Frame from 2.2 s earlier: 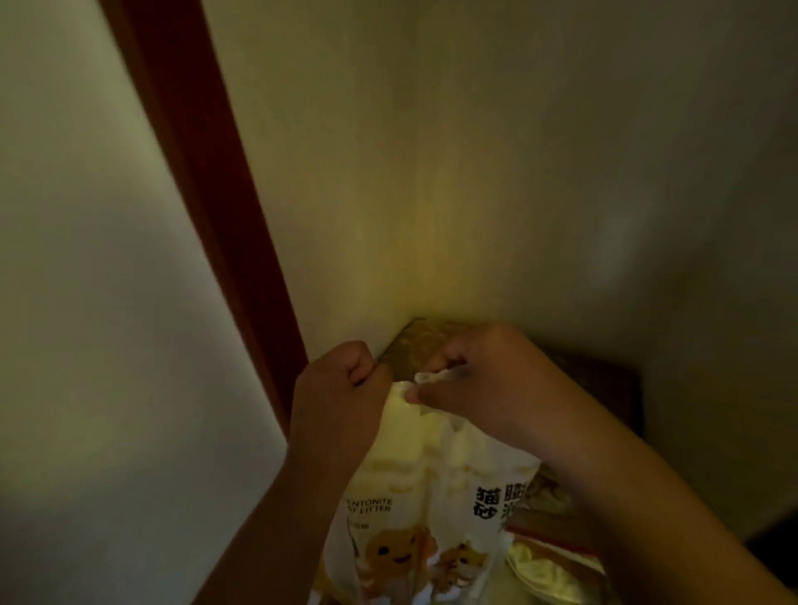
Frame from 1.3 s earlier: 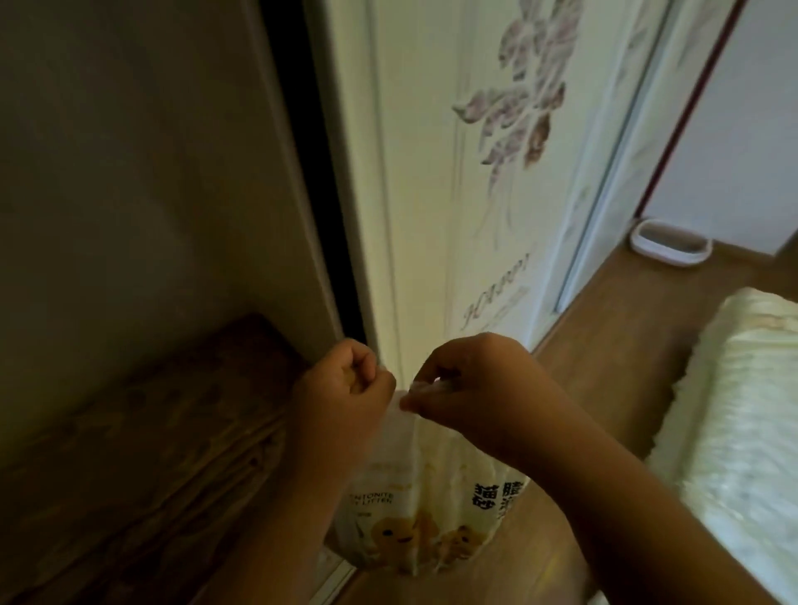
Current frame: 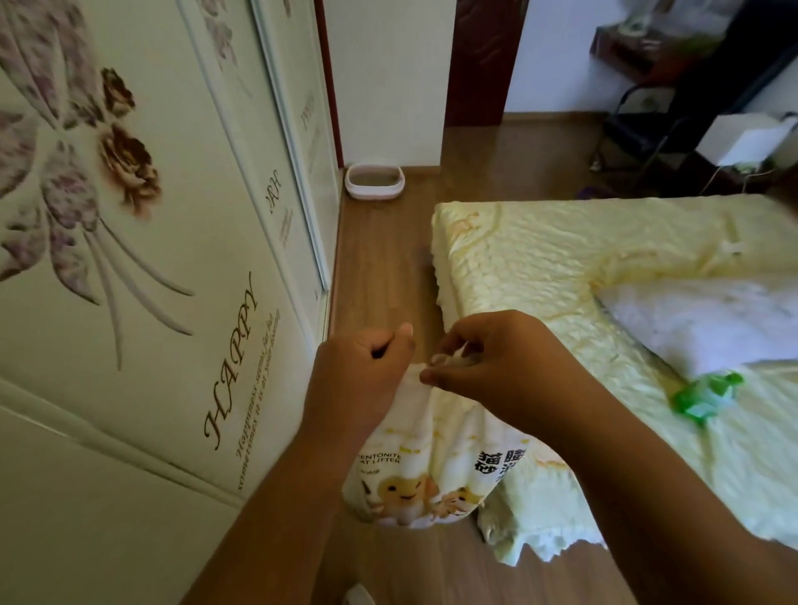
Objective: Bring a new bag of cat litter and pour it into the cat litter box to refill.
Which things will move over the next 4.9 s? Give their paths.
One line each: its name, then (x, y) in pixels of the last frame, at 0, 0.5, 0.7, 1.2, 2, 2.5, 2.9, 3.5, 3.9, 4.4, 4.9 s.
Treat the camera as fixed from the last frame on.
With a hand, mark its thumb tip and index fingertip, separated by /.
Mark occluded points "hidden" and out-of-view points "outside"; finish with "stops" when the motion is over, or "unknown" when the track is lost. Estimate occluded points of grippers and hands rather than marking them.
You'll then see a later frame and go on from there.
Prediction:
white and yellow cat litter bag: (430, 449) (378, 363) (394, 330) (419, 234) (381, 154) (392, 113) (396, 87) (380, 66) (377, 57) (382, 52) (380, 58)
left hand: (407, 326)/(384, 378) (376, 264)/(354, 305) (386, 240)/(372, 273) (397, 183)/(391, 204) (380, 114)/(367, 126) (382, 80)/(373, 86) (382, 60)/(377, 67) (376, 47)/(370, 55) (374, 39)/(368, 44) (375, 42)/(371, 46) (380, 52)/(374, 54)
right hand: (420, 371)/(439, 363) (385, 299)/(397, 295) (392, 264)/(405, 261) (407, 196)/(414, 193) (384, 132)/(389, 123) (391, 94)/(391, 86) (392, 69)/(392, 64) (380, 53)/(383, 45) (378, 45)/(382, 38) (381, 43)/(382, 38) (382, 54)/(384, 51)

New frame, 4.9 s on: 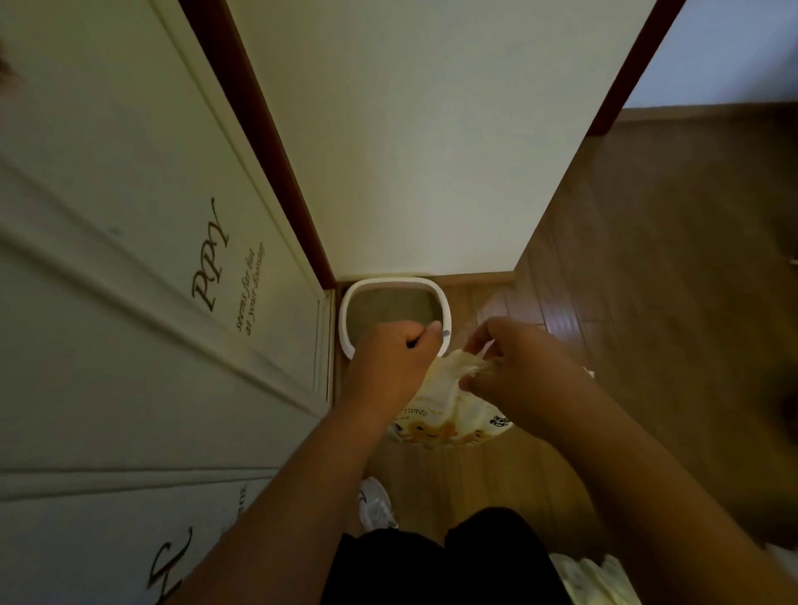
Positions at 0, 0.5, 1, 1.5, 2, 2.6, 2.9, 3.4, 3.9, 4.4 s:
white and yellow cat litter bag: (446, 402) (438, 347) (433, 366) (423, 363) (426, 363) (434, 365) (434, 368) (432, 370) (423, 368) (424, 349)
left hand: (437, 321)/(413, 365) (427, 315)/(421, 337) (427, 353)/(428, 367) (423, 330)/(415, 340) (410, 336)/(413, 331) (433, 342)/(444, 328) (447, 344)/(447, 329) (442, 337)/(443, 334) (451, 338)/(449, 346) (437, 308)/(431, 325)
right hand: (457, 379)/(462, 350) (452, 344)/(448, 327) (443, 363)/(441, 356) (430, 339)/(429, 333) (440, 338)/(438, 320) (449, 335)/(452, 329) (453, 337)/(454, 324) (452, 345)/(442, 316) (452, 362)/(440, 338) (450, 365)/(440, 343)

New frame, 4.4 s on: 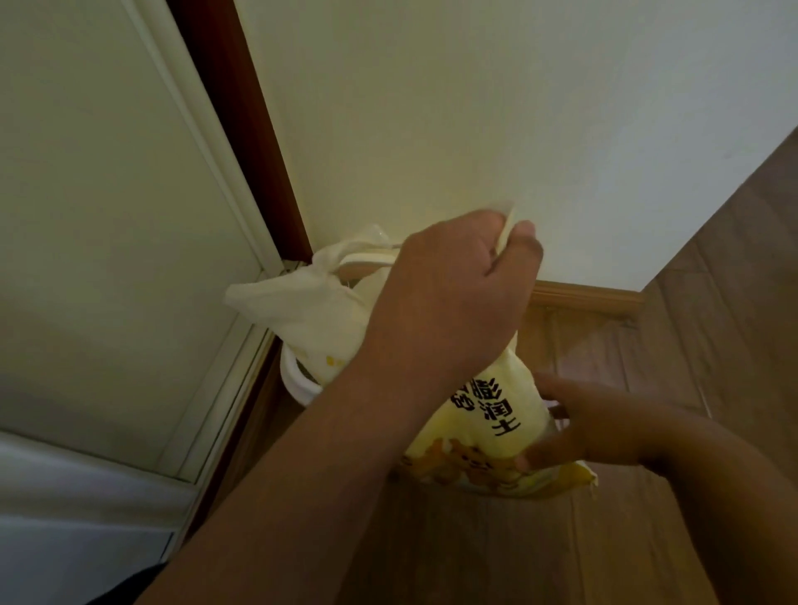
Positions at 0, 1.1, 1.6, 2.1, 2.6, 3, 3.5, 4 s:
white and yellow cat litter bag: (443, 393) (397, 347) (458, 339) (468, 355) (476, 359) (481, 363) stops
left hand: (527, 219)/(490, 280) (382, 121)/(352, 194) (397, 141)/(376, 191) (383, 213)/(382, 245) (378, 240)/(376, 258) (382, 245)/(372, 262) (373, 250)/(353, 265) (364, 261)/(348, 273)
right hand: (519, 471)/(492, 392) (490, 393)/(497, 377) (567, 361)/(562, 361) (612, 361)/(589, 345) (589, 356)/(572, 326) (588, 353)/(572, 334) (584, 343)/(575, 325) (579, 337)/(573, 320)

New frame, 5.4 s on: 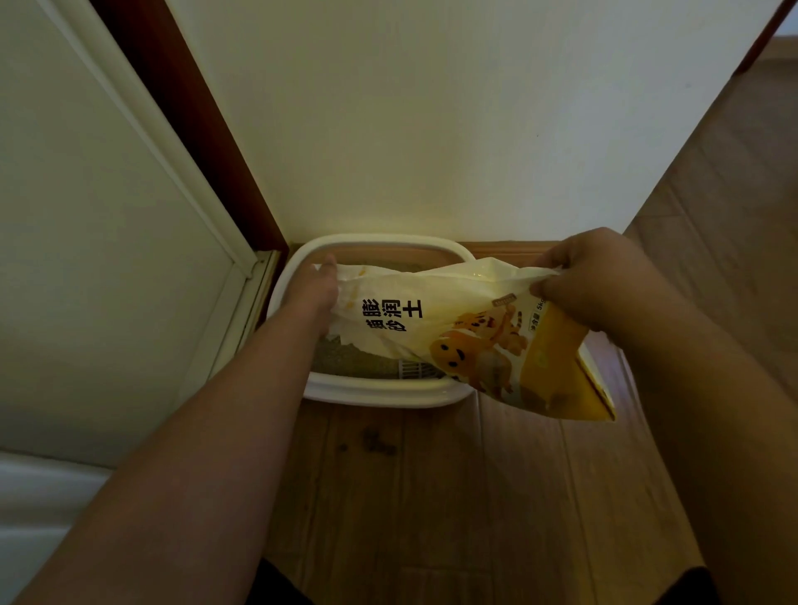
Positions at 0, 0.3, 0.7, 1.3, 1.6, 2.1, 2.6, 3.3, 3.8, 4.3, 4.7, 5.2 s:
white and yellow cat litter bag: (451, 327) (463, 330) (457, 346) (469, 351) (461, 350) (468, 337) (485, 332) (497, 330) (501, 324) (511, 334) (514, 333) (500, 338)
left hand: (327, 249)/(322, 267) (341, 239)/(336, 257) (365, 228)/(359, 243) (410, 221)/(415, 247) (422, 223)/(432, 250) (397, 330)/(389, 301) (371, 305)/(366, 322) (390, 294)/(387, 316) (416, 266)/(410, 286) (442, 294)/(429, 310) (437, 333)/(425, 321) (439, 309)/(425, 272)
right hand: (536, 281)/(526, 269) (552, 293)/(535, 282) (557, 322)/(541, 310) (492, 306)/(490, 273) (422, 281)/(428, 258) (471, 250)/(471, 265) (517, 232)/(506, 252) (541, 235)/(530, 254) (577, 216)/(562, 235) (570, 259)/(559, 265) (571, 260)/(562, 268) (554, 273)/(565, 262)

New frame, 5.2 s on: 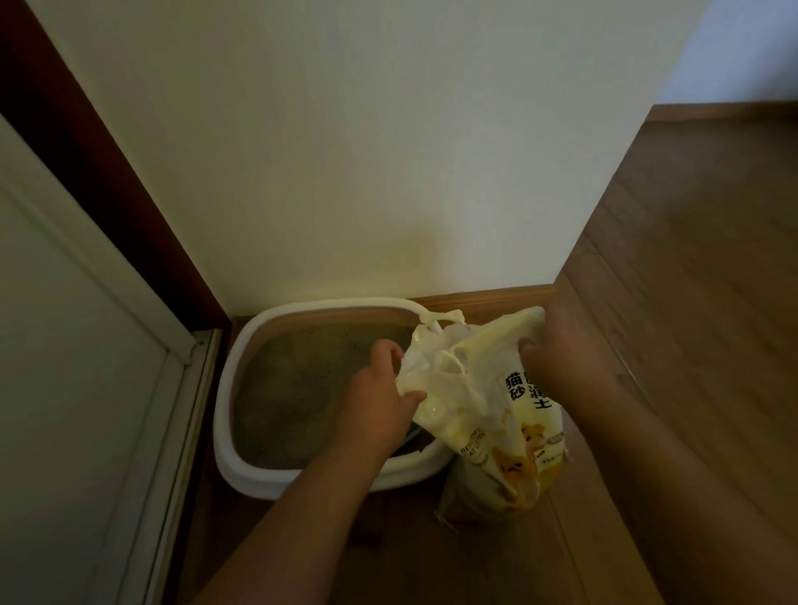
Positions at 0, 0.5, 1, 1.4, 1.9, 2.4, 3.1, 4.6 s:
white and yellow cat litter bag: (489, 412) (499, 400) (495, 399) (492, 406) (506, 403) (539, 311) (496, 281) (491, 273)
left hand: (423, 389)/(404, 351) (495, 401)/(449, 353) (487, 392)/(480, 384) (472, 397)/(453, 387) (490, 398)/(476, 377) (511, 301)/(505, 295) (461, 285)/(454, 275) (457, 322)/(442, 286)
right hand: (527, 338)/(534, 326) (519, 330)/(525, 325) (522, 360)/(516, 358) (549, 355)/(551, 352) (577, 358)/(582, 347) (619, 296)/(624, 285) (572, 281)/(573, 271) (515, 316)/(543, 276)

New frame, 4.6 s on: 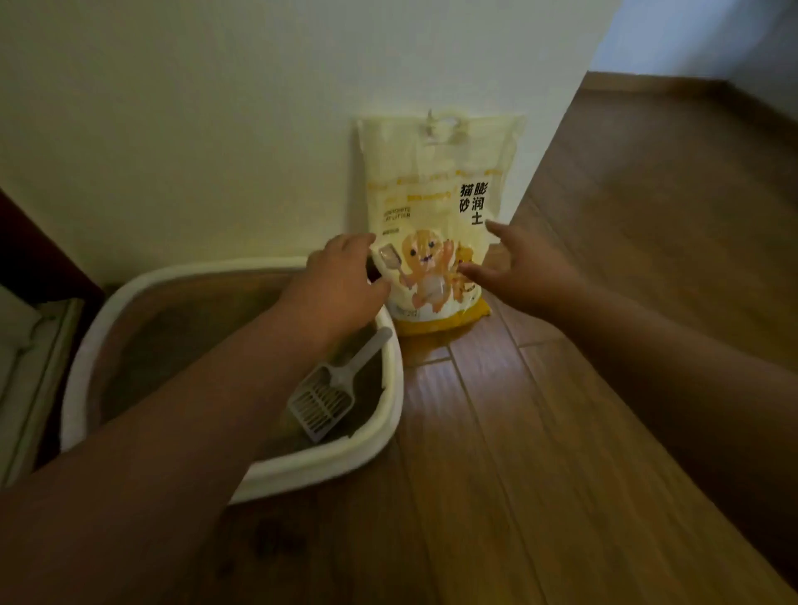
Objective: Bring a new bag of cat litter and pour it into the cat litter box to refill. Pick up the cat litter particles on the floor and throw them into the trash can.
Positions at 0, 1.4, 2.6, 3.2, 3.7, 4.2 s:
small gray litter clump: (226, 568) (226, 568) hidden (139, 492) (159, 494) (173, 490)
larger gray litter clump: (292, 544) (292, 544) (292, 544) (296, 543) (270, 512) hidden
left hand: (389, 274)/(371, 230) (110, 536)/(120, 501) (89, 517)/(155, 451) outside/(89, 447) (4, 534)/(102, 451) (35, 530)/(154, 448)
right hand: (459, 265)/(492, 218) (244, 572)/(241, 547) (158, 587)/(151, 565) (288, 566)/(288, 544) (241, 528)/(250, 512) (106, 600)/(105, 559)

